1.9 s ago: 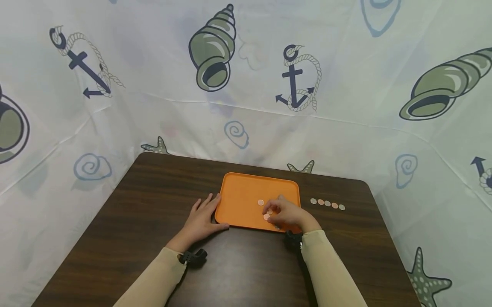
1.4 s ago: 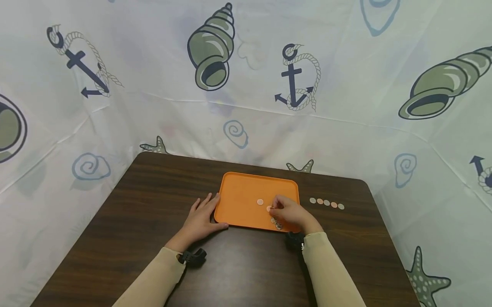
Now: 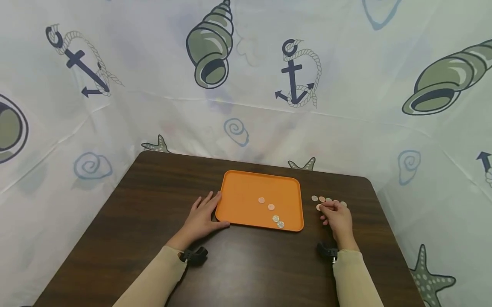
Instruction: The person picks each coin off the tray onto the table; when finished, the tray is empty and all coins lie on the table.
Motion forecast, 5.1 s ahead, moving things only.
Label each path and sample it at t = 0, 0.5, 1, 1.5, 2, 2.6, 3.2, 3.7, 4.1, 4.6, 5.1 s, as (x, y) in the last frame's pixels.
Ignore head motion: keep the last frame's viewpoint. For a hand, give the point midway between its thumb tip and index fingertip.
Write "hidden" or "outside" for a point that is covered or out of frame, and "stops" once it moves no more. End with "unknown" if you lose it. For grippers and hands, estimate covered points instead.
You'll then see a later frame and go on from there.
silver coin: (276, 218) (276, 218) (276, 218) (276, 218) (276, 218) (273, 217) (274, 216) (293, 212) (309, 209) (328, 206) (324, 206)
right hand: (313, 205) (310, 204) (313, 203) (298, 206) (271, 218) (266, 218) (266, 217) (270, 213) (298, 205) (319, 205) (318, 205)

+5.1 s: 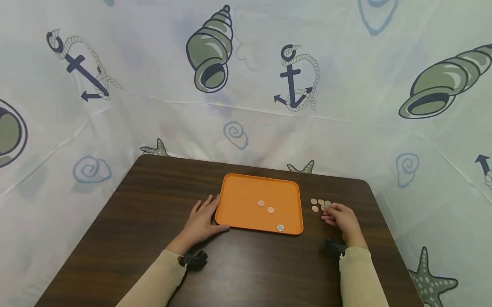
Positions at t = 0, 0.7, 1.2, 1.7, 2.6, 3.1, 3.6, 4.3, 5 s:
copper coin: (271, 210) (271, 210) (271, 210) (271, 210) (271, 210) (271, 210) (270, 210) (277, 204) (284, 198)
right hand: (317, 208) (317, 211) (316, 210) (319, 209) (268, 204) (266, 205) (263, 210) (268, 203) (278, 198)

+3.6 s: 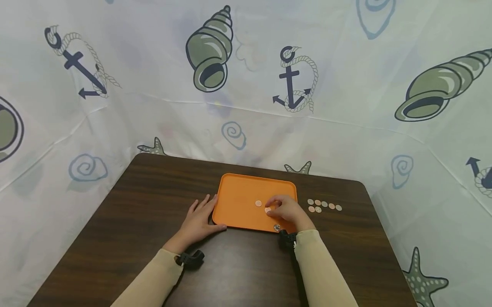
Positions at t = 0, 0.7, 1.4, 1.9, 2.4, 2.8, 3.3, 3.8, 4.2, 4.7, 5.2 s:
copper coin: (268, 210) (274, 204) (282, 198) (325, 206) (325, 210) stops
right hand: (261, 210) (266, 203) (275, 198) (319, 206) (319, 210) (320, 210) (322, 208) (314, 210) (284, 211) (269, 226) (272, 226)

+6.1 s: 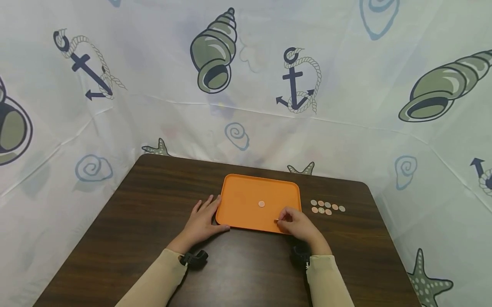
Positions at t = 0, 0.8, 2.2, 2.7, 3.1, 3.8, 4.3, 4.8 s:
silver coin: (277, 221) (311, 211) (335, 214) stops
right hand: (272, 222) (307, 210) (330, 213) (335, 212) (330, 213) (265, 217) (257, 204) (256, 208)

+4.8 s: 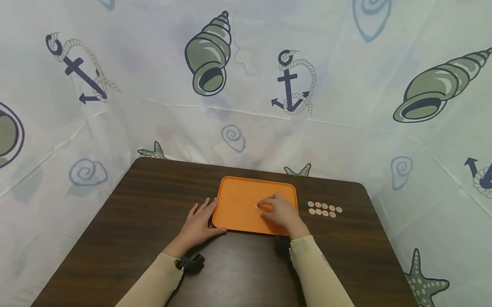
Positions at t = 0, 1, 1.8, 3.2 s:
copper coin: (258, 206) hidden (340, 212) (339, 217)
right hand: (253, 210) (258, 215) (333, 211) (335, 217)

